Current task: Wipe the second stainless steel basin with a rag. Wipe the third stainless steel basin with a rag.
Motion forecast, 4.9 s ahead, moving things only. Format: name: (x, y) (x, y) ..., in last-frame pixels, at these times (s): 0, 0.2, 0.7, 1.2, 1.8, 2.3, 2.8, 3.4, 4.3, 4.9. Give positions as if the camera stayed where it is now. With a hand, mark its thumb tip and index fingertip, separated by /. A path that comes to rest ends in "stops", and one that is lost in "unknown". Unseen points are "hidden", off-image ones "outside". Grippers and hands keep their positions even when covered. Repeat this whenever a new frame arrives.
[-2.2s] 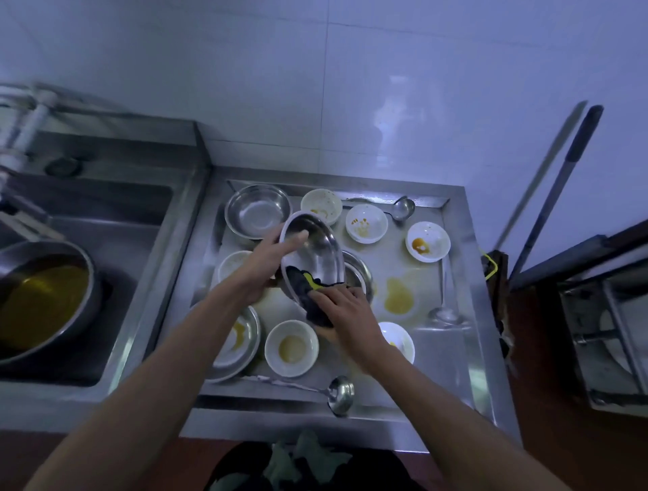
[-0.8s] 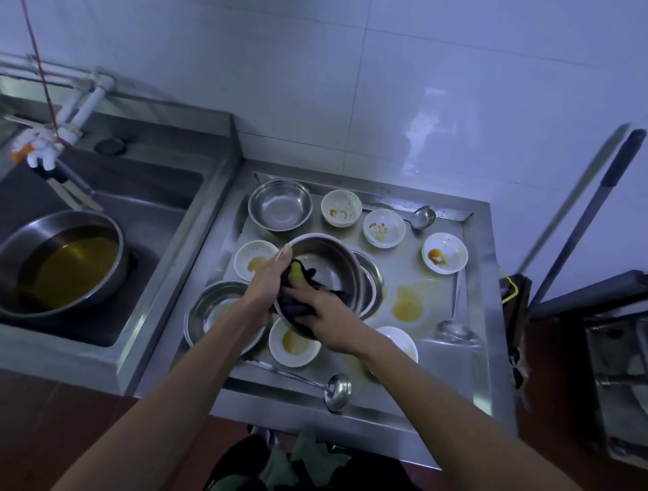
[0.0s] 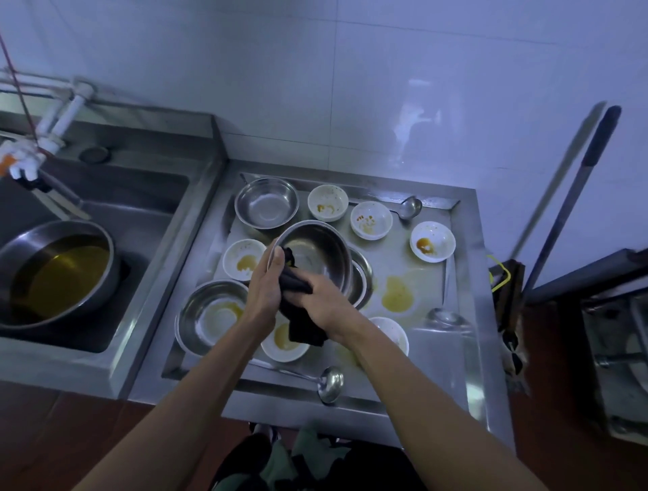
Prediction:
stainless steel basin: (311, 262) (304, 261) (305, 280) (261, 218) (255, 190) (259, 199) (266, 201) (260, 200) stops
stainless steel basin: (215, 317) (215, 317) (215, 317) (215, 317) (215, 317) (215, 317) (215, 317) (215, 317) (213, 301) (311, 255)
dark rag with yellow-green side: (299, 304) (282, 296) (308, 266) (271, 228) (286, 214) (282, 220) (286, 233) (275, 268) (290, 302) (345, 246)
left hand: (281, 247)/(295, 248) (272, 237)/(285, 248) (271, 253)/(283, 256) (231, 195)/(249, 209) (237, 178)/(242, 183) (241, 196)/(234, 191) (249, 206)/(236, 196) (231, 294)/(239, 293) (212, 337)/(224, 331) (310, 258)/(321, 251)
right hand: (285, 298)/(274, 272) (291, 318)/(268, 294) (312, 288)/(300, 261) (272, 234)/(267, 221) (288, 213)/(284, 203) (282, 222)/(279, 212) (286, 236)/(284, 225) (273, 269)/(272, 255) (287, 303)/(289, 282) (341, 271)/(343, 237)

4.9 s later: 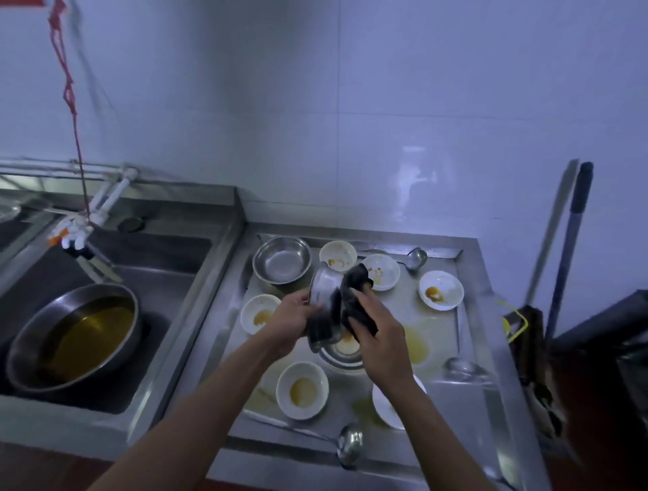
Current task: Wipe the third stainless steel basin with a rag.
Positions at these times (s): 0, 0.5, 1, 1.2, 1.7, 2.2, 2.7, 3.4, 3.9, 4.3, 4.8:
stainless steel basin: (324, 306) (329, 320) (314, 306) (316, 295) (291, 259) (308, 275) (306, 290) (317, 290) (301, 269) (321, 289) (315, 290)
dark rag with yellow-green side: (355, 296) (355, 295) (321, 266) (337, 275) (296, 247) (333, 265) (306, 254) (341, 269) (336, 268) (363, 285) (358, 296)
left hand: (324, 309)/(333, 302) (326, 325)/(336, 314) (313, 306)/(325, 294) (307, 297)/(319, 283) (277, 250)/(297, 252) (279, 258)/(288, 262) (300, 268)/(314, 260) (297, 270)/(310, 271) (280, 261)/(298, 260) (298, 273)/(312, 276) (319, 311)/(330, 307)
right hand: (353, 320)/(353, 287) (355, 279)/(348, 275) (318, 278)/(311, 256) (335, 260)/(324, 253) (278, 275)/(283, 250) (332, 263)/(330, 244) (302, 278)/(294, 255) (344, 269)/(334, 253) (320, 305)/(323, 269) (365, 284)/(354, 258) (347, 279)/(357, 262)

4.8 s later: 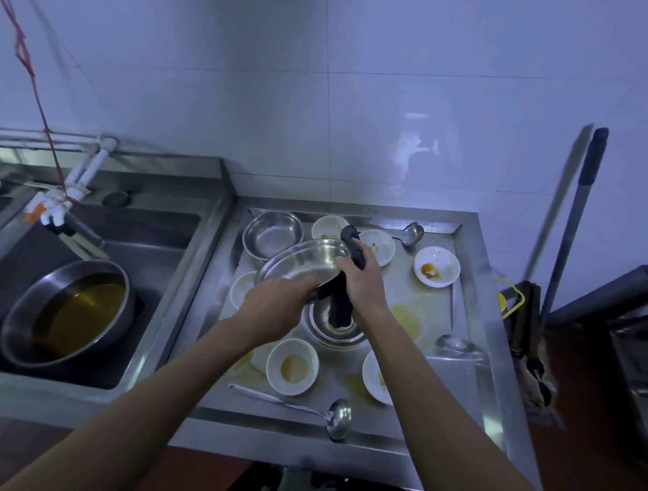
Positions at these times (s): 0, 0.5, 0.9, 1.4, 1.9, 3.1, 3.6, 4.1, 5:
stainless steel basin: (303, 268) (316, 264) (302, 282) (309, 286) (297, 292) (305, 289) (312, 284) (312, 274) (313, 291)
dark rag with yellow-green side: (346, 275) (356, 291) (351, 302) (301, 281) (305, 280) (317, 303) (293, 304) (326, 273) (340, 288)
left hand: (304, 291)/(315, 287) (263, 259)/(277, 258) (263, 274)/(283, 271) (273, 259)/(291, 261) (266, 268)/(283, 265) (281, 272)/(284, 256) (270, 260)/(291, 270) (281, 254)/(296, 247) (289, 262)/(299, 252)
right hand: (334, 258)/(346, 240) (358, 270)/(367, 248) (348, 273)/(349, 260) (303, 280)/(298, 261) (299, 301)/(280, 269) (307, 321)/(304, 288) (275, 322)/(268, 288) (317, 292)/(321, 256) (331, 311)/(323, 287)

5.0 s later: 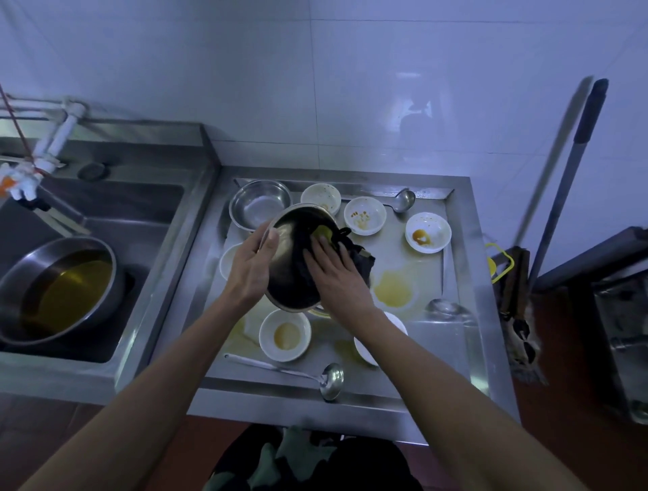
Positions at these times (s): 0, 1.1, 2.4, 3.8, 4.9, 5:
stainless steel basin: (301, 257) (288, 262) (282, 247) (253, 198) (261, 205) (260, 205)
dark rag with yellow-green side: (329, 255) (275, 224) (307, 247) (293, 229) (285, 247) (282, 249)
left hand: (275, 228)/(285, 218) (234, 242)/(264, 240) (255, 232)/(261, 219) (228, 191)/(229, 189) (233, 213)/(234, 199) (234, 213)/(236, 201)
right hand: (321, 278)/(312, 255) (277, 251)/(261, 216) (292, 265)/(296, 229) (297, 249)/(285, 226) (290, 260)/(287, 239) (289, 261)/(285, 239)

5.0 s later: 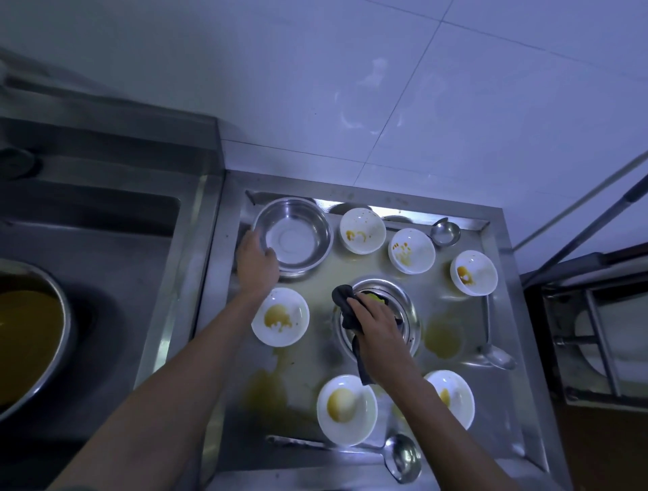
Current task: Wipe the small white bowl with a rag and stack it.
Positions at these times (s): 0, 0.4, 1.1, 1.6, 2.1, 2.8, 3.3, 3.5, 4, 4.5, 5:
small white bowl: (280, 317) (281, 315) (322, 342) (366, 381) (389, 389) (358, 375) (367, 374) (355, 374) (401, 396) (411, 423) (399, 404)
dark rag with yellow-green side: (351, 314) (353, 340) (371, 356) (383, 357) (408, 367) (401, 382) (411, 374) (414, 394) (450, 405) (441, 399) (421, 383)
left hand: (266, 251)/(265, 231) (288, 344)/(288, 335) (317, 342)/(314, 353) (367, 386)/(361, 390) (395, 394)/(382, 393) (346, 370)/(362, 362) (360, 374)/(372, 360) (363, 373)/(378, 358) (378, 399)/(388, 387) (405, 415)/(423, 426) (395, 409)/(399, 400)
right hand: (364, 332)/(353, 299) (366, 351)/(354, 322) (377, 364)/(373, 324) (388, 339)/(373, 326) (414, 345)/(399, 326) (401, 384)/(396, 358) (419, 385)/(407, 338) (418, 427)/(402, 371) (451, 380)/(436, 364) (459, 425)/(428, 375) (432, 363)/(419, 336)

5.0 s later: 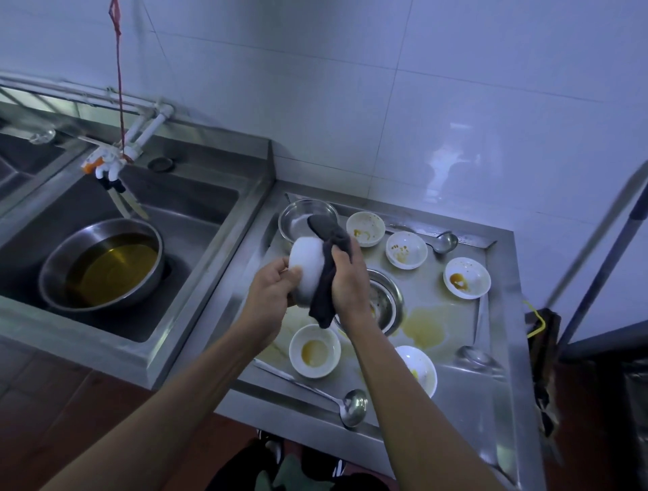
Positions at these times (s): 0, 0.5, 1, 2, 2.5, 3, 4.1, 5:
small white bowl: (308, 270) (291, 268) (302, 256) (310, 245) (283, 251) (285, 260) (265, 234) (268, 242)
dark rag with yellow-green side: (328, 265) (311, 269) (325, 277) (329, 271) (318, 274) (281, 265) (271, 242) (273, 239)
left hand: (300, 266)/(308, 267) (278, 261)/(292, 263) (293, 260)/(294, 265) (291, 258)/(292, 230) (252, 236)/(280, 237) (265, 241)/(297, 249) (252, 209)/(269, 218) (257, 213)/(282, 230)
right hand: (334, 249)/(330, 233) (314, 276)/(315, 255) (328, 241)/(321, 245) (331, 256)/(341, 246) (305, 263)/(318, 248) (273, 276)/(267, 241) (271, 252)/(269, 228) (283, 260)/(271, 239)

